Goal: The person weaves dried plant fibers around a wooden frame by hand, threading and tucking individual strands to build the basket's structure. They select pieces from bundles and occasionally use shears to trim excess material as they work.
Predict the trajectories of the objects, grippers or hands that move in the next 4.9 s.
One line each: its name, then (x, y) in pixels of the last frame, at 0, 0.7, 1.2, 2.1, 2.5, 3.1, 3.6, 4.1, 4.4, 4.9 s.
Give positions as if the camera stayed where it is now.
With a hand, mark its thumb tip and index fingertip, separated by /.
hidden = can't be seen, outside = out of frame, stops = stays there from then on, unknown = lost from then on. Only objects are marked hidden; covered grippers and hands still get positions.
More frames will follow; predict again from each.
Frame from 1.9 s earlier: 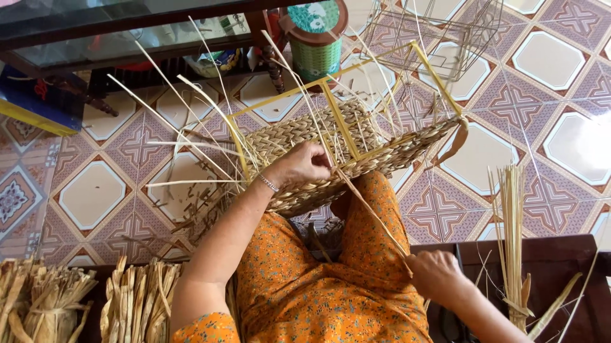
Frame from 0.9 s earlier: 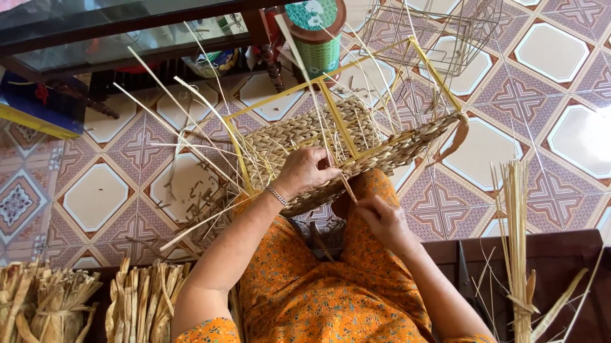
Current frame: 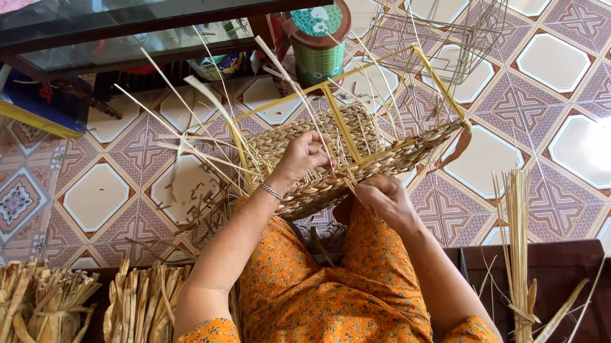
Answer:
dried fiber weaving strand: (351, 185) (356, 170) (340, 172) (337, 167) (334, 169) (366, 185) (382, 191) (360, 178) (361, 180) (384, 176)
left hand: (327, 156)/(329, 141) (334, 153)/(337, 153) (336, 162)/(333, 158) (339, 172)/(342, 166) (342, 167)/(344, 159) (330, 164)/(340, 151) (348, 167)/(342, 158) (349, 172)/(342, 163) (346, 165)/(343, 164) (326, 139)/(334, 125)
right hand: (362, 187)/(368, 205) (363, 150)/(352, 171) (352, 186)/(347, 173) (354, 187)/(348, 173) (350, 178)/(352, 173) (385, 205)/(390, 204) (416, 216)/(424, 217) (372, 184)/(378, 185) (375, 193)/(382, 196) (409, 185)/(400, 180)

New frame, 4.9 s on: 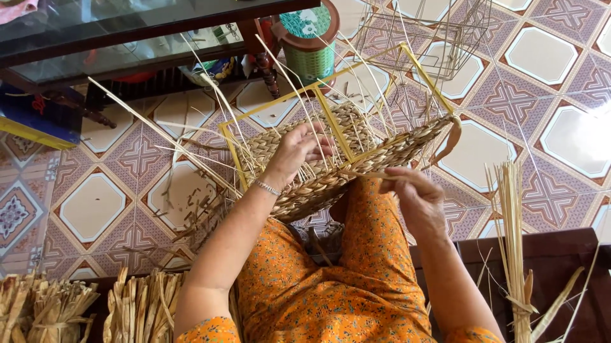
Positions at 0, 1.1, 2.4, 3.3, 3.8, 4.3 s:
dried fiber weaving strand: (374, 175) (338, 160) (349, 171) (381, 181) (401, 172) (384, 125)
left hand: (316, 141)/(323, 126) (334, 159)/(334, 151) (337, 152)/(340, 149) (342, 167)/(344, 151) (339, 168)/(341, 166) (345, 139)/(348, 140)
right hand: (399, 183)/(390, 178) (351, 178)/(348, 170) (388, 191)/(391, 194) (409, 198)/(412, 202) (468, 177)/(462, 185) (428, 106)/(413, 101)

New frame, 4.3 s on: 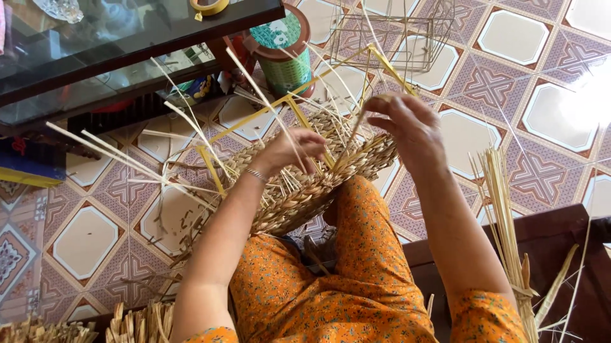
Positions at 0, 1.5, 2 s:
dried fiber weaving strand: (356, 127) (325, 152) (326, 148)
right hand: (395, 102)/(380, 99) (347, 176)/(340, 164) (339, 177)/(338, 168)

